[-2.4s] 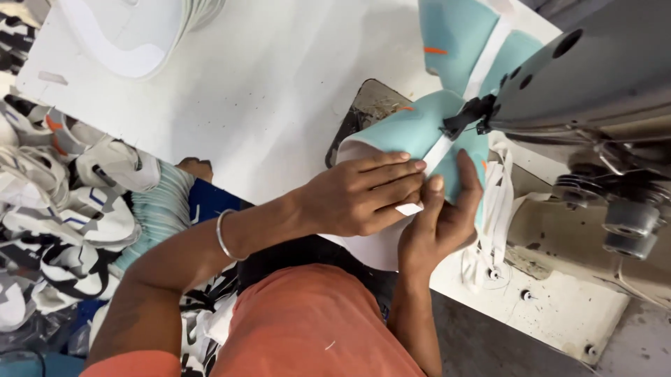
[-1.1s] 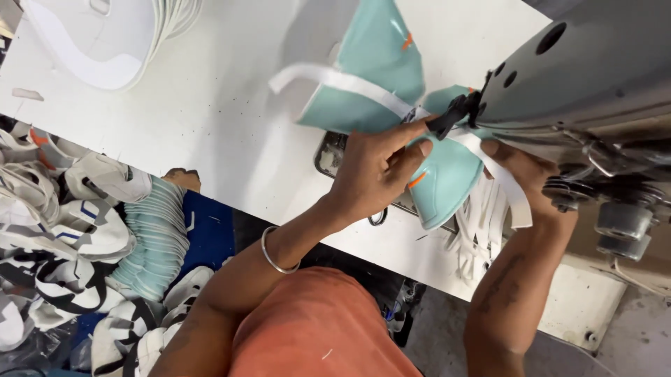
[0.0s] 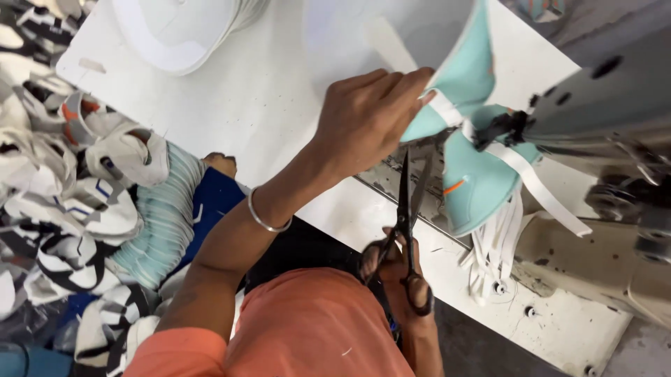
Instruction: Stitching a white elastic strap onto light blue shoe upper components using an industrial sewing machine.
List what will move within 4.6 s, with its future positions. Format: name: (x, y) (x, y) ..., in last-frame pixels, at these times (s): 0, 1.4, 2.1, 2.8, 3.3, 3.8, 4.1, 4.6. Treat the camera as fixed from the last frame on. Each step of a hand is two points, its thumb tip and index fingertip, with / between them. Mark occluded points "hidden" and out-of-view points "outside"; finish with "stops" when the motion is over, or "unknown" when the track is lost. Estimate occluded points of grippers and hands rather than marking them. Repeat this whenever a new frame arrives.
black scissors: (404, 225) (398, 170) stops
light blue shoe upper: (482, 173) (492, 179) (488, 92) (505, 96) stops
light blue shoe upper: hidden hidden hidden (174, 27) outside (252, 115) (295, 165) (351, 213)
white elastic strap: hidden hidden hidden hidden hidden hidden (517, 253) (492, 263)
left hand: (427, 97)/(430, 75) (476, 135)/(513, 126) (460, 156)/(475, 125) (328, 149)/(328, 137) (259, 56)/outside (309, 152)/(267, 100) (290, 126)/(258, 101) (338, 185)/(336, 175)
right hand: (411, 277)/(384, 227) (623, 376)/(632, 374) (479, 187)/(488, 154) (497, 224)/(496, 220) unknown

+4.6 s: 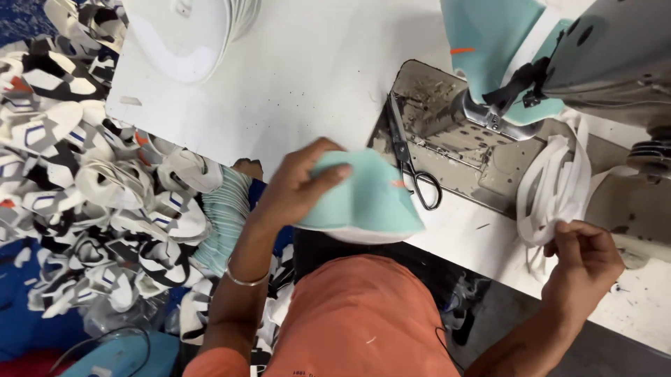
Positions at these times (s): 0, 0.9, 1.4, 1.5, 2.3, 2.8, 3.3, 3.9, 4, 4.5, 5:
light blue shoe upper: (362, 197) (450, 227) (448, 235) (446, 231) (438, 226) (436, 198) (455, 139) (457, 129) (461, 128) (469, 128) (456, 131)
white elastic strap: (556, 225) (446, 234) (441, 243) (440, 242) (433, 239) (433, 212) (452, 164) (453, 139) (457, 138) (474, 112) (467, 131)
left hand: (347, 170)/(346, 160) (452, 215)/(461, 166) (453, 217)/(460, 190) (455, 209)/(456, 189) (452, 204)/(452, 181) (449, 165)/(451, 152) (467, 105)/(470, 88) (472, 86)/(467, 63) (473, 85)/(468, 60) (449, 148)/(493, 134) (444, 181)/(443, 173)
right hand: (562, 230)/(564, 235) (475, 208)/(489, 197) (463, 214)/(463, 213) (463, 211)/(463, 211) (462, 199)/(460, 207) (466, 165)/(482, 162) (481, 106)/(516, 109) (494, 93)/(535, 84) (501, 103)/(542, 89) (496, 189)/(507, 113) (489, 190)/(502, 112)

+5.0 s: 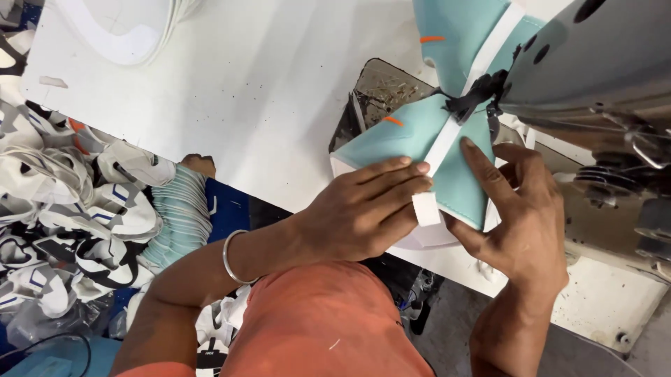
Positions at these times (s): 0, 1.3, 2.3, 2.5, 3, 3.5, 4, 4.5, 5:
black scissors: (356, 113) (356, 113) (356, 113) (356, 113) (356, 113) (346, 199) (365, 233) (368, 231) (338, 169)
light blue shoe upper: (472, 42) (472, 42) (472, 42) (472, 42) (472, 42) (472, 42) outside outside outside
light blue shoe upper: (425, 162) (408, 152) (471, 148) (470, 151) (464, 160) (454, 182) (454, 182) (454, 182) (474, 145)
white elastic strap: (435, 162) (423, 163) (508, 130) (513, 132) (506, 140) (501, 158) (501, 158) (501, 158) (526, 128)
left hand: (412, 211)/(411, 202) (400, 202)/(410, 189) (443, 133)/(448, 103) (443, 131)/(449, 99) (447, 137)/(451, 101) (426, 97)/(418, 65) (405, 42)/(398, 16) (405, 53)/(402, 22) (460, 68)/(502, 6)
right hand: (454, 217)/(469, 143) (436, 168)/(465, 148) (582, 124)/(597, 114) (628, 161)/(629, 158) (369, 218)/(379, 203) (370, 215)/(390, 189) (389, 256)/(377, 222) (398, 223)/(388, 182) (377, 198)/(380, 175)

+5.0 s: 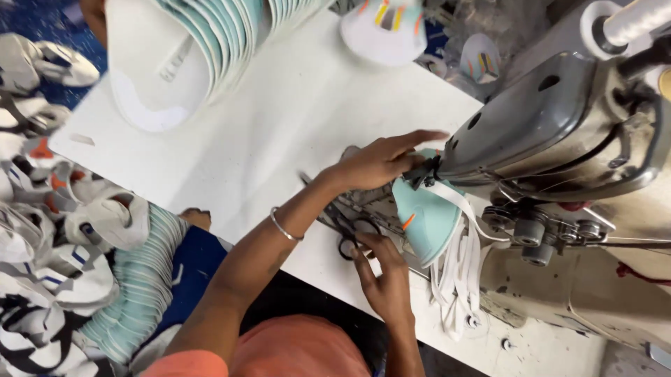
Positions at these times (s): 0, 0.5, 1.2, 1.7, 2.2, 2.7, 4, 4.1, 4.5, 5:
black scissors: (341, 218) (344, 208) (344, 208) (370, 257) (424, 265) (428, 253) stops
light blue shoe upper: (428, 213) (418, 158) (407, 152) stops
white elastic strap: (459, 203) (447, 182) (429, 153) stops
white elastic strap: hidden hidden hidden (459, 249) (464, 290) (395, 269) (343, 243) (345, 244) (383, 262) (382, 269)
left hand: (415, 164)/(437, 133) (407, 204)/(409, 184) (336, 226)/(339, 197) (357, 265)/(359, 252) (425, 267)/(425, 261) (399, 251)/(401, 251) (345, 196)/(341, 198) (346, 201)/(346, 202) (379, 265)/(375, 257) (197, 150)/(168, 90)
right hand: (357, 256)/(361, 236) (418, 228)/(427, 204) (423, 259)/(435, 243) (457, 262)/(460, 260) (471, 301)/(467, 301) (393, 291)/(388, 288) (341, 295)/(343, 315) (341, 297)/(343, 315) (374, 280)/(373, 278) (383, 277)/(382, 275)

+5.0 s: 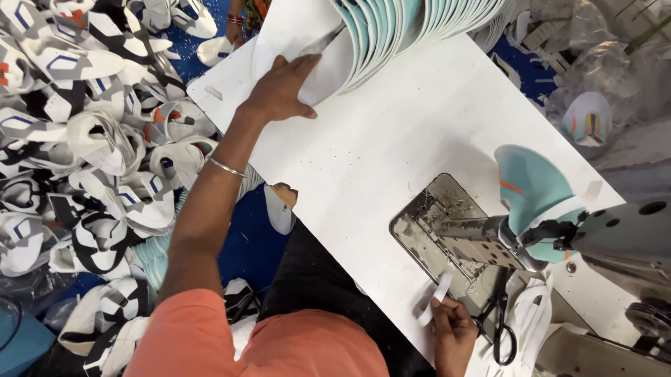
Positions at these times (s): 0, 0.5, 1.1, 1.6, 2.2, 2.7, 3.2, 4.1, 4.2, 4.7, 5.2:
light blue shoe upper: (302, 58) (309, 122) (369, 238) (432, 295) (454, 313) (450, 316) (448, 318) (465, 301) (482, 282) (514, 267) (507, 269)
white elastic strap: (437, 295) (437, 301) (443, 342) (436, 362) (440, 308) (430, 318) (430, 318) (447, 296) (467, 281) (489, 267) (488, 262)
left hand: (313, 116)/(314, 51) (349, 188)/(334, 126) (375, 196)/(354, 170) (430, 265)/(440, 254) (449, 297)/(459, 273) (449, 309)/(464, 277) (456, 304)/(458, 286) (473, 282)/(478, 273) (492, 269)/(499, 258) (511, 245)/(518, 234) (513, 239)/(515, 223)
right hand: (437, 303)/(435, 301) (440, 308)/(436, 303) (450, 334)/(444, 330) (451, 349)/(444, 347) (470, 315)/(481, 306) (458, 311)/(460, 311) (451, 311)/(451, 312) (476, 288)/(476, 293) (496, 273)/(504, 276) (519, 249)/(534, 258) (519, 248)/(536, 273)

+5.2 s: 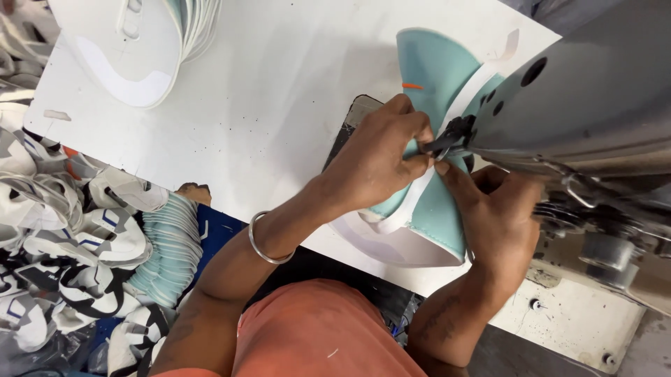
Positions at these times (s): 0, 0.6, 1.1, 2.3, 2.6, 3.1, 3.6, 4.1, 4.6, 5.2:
black scissors: (457, 206) (457, 206) (457, 206) (457, 206) (457, 206) (457, 206) (457, 206) (457, 206) (464, 249) (398, 250)
light blue shoe upper: (442, 79) (442, 79) (442, 79) (442, 79) (442, 79) (442, 79) (442, 79) (442, 79) (387, 77) (331, 63)
light blue shoe upper: (421, 209) (408, 208) (420, 207) (420, 197) (412, 197) (408, 195) (455, 192) (448, 193) (447, 215) (447, 215)
white elastic strap: (472, 87) (472, 87) (472, 87) (472, 87) (472, 87) (472, 87) (472, 87) (472, 87) (402, 65) (360, 86)
white elastic strap: (413, 197) (413, 199) (433, 235) (431, 208) (419, 207) (426, 194) (483, 183) (473, 181) (472, 204) (472, 204)
left hand: (428, 163)/(423, 145) (363, 211)/(416, 203) (419, 233)/(421, 219) (415, 225)/(423, 214) (405, 230)/(416, 221) (428, 147)/(447, 111) (433, 177)/(438, 150) (423, 173)/(421, 149) (411, 137)/(409, 106) (348, 123)/(334, 121)
right hand: (442, 167)/(472, 184) (427, 255)/(456, 178) (448, 249)/(458, 181) (439, 236)/(477, 182) (437, 236)/(459, 204) (442, 198)/(462, 193) (491, 168)/(503, 129) (500, 217)/(509, 216) (460, 265)/(457, 248) (424, 310)/(378, 263)

